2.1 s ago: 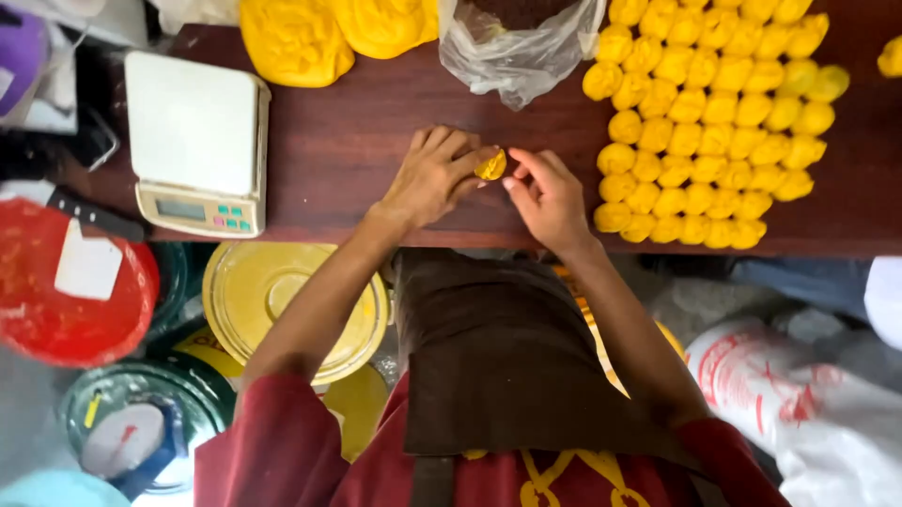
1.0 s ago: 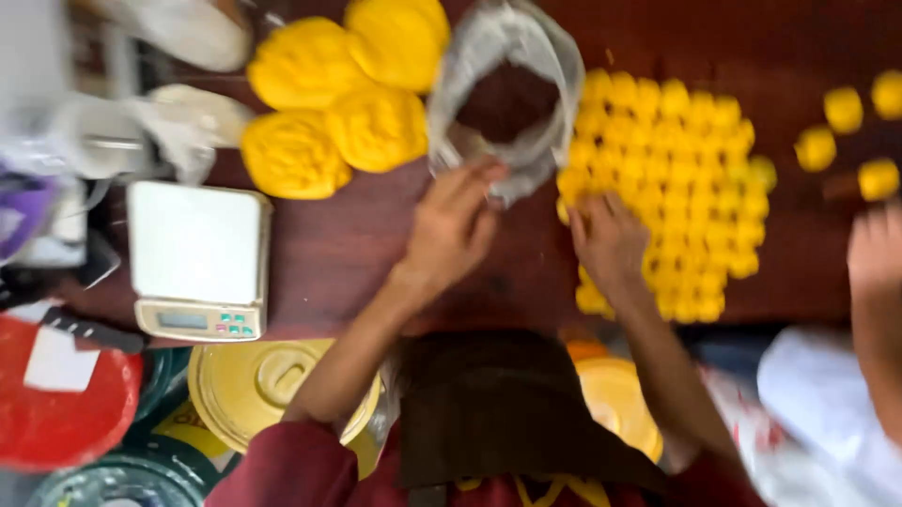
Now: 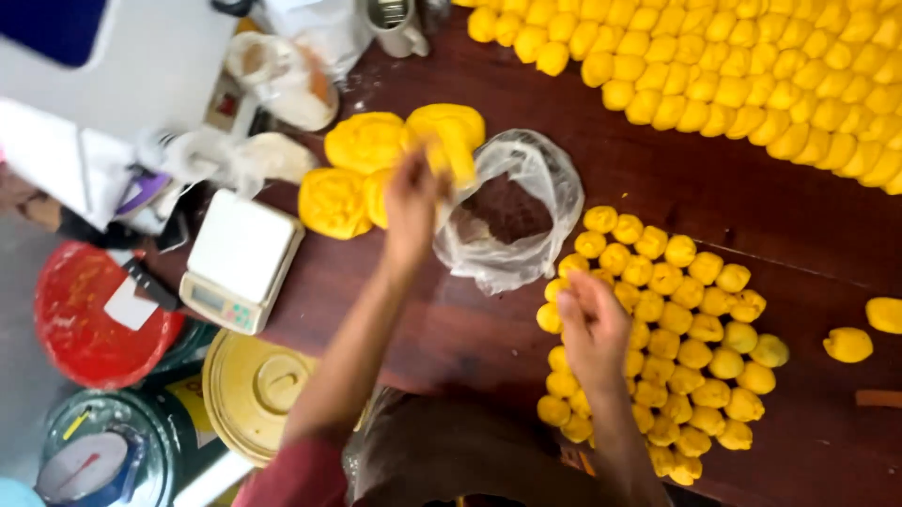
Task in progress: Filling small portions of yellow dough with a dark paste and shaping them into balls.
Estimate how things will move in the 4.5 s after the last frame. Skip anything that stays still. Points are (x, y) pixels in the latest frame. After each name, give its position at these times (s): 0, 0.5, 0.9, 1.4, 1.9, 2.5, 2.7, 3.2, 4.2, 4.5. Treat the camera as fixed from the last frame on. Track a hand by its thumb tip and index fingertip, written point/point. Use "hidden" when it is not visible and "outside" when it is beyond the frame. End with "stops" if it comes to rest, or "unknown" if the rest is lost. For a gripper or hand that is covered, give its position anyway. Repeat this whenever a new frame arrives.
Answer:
small yellow dough portion: (438, 152) (413, 266) (442, 273) (449, 338) (420, 300) (473, 255) (462, 256) (448, 253) (435, 310) (413, 291)
lump of dark paste: hidden hidden hidden hidden hidden (476, 274) (466, 271) (448, 257) (436, 312) (414, 293)
left hand: (445, 173)/(440, 153) (416, 283)/(422, 273) (430, 268)/(445, 264) (439, 337)/(451, 327) (411, 298)/(421, 287) (474, 261)/(484, 251) (473, 272)/(472, 252) (430, 259)/(451, 238) (428, 307)/(437, 297) (405, 286)/(414, 276)
right hand: (562, 296)/(571, 277) (410, 257)/(416, 252) (541, 162)/(542, 154) (524, 172)/(541, 141) (580, 169)/(589, 155) (480, 282)/(483, 263) (475, 286)/(470, 267) (531, 211)/(549, 178) (584, 203)/(586, 187) (590, 201)/(596, 187)

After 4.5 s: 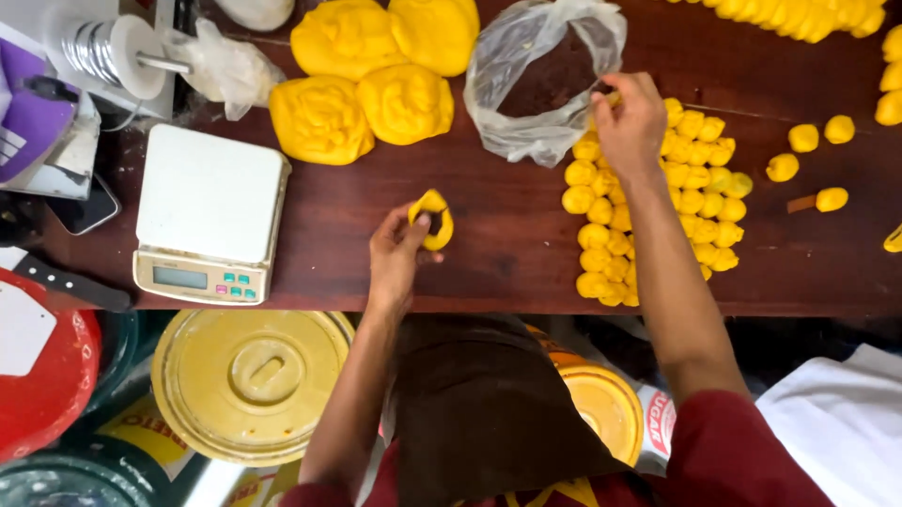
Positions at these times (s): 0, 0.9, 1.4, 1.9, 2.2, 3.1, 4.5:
small yellow dough portion: (431, 221) (493, 188) (492, 174) (512, 231) (496, 254) (487, 283) (487, 270)
lump of dark paste: (433, 223) (491, 191) (492, 173) (509, 231) (500, 248) hidden hidden
left hand: (424, 217)/(426, 205) (477, 186)/(489, 172) (483, 177)/(487, 150) (527, 265)/(494, 197) (509, 259)/(513, 224) (510, 291)/(494, 279) (499, 275)/(503, 247)
right hand: (593, 97)/(602, 80) (560, 156)/(559, 156) (491, 179)/(485, 166) (522, 227)/(510, 211) (520, 262)/(503, 236) (503, 283)/(499, 276) (523, 275)/(521, 263)

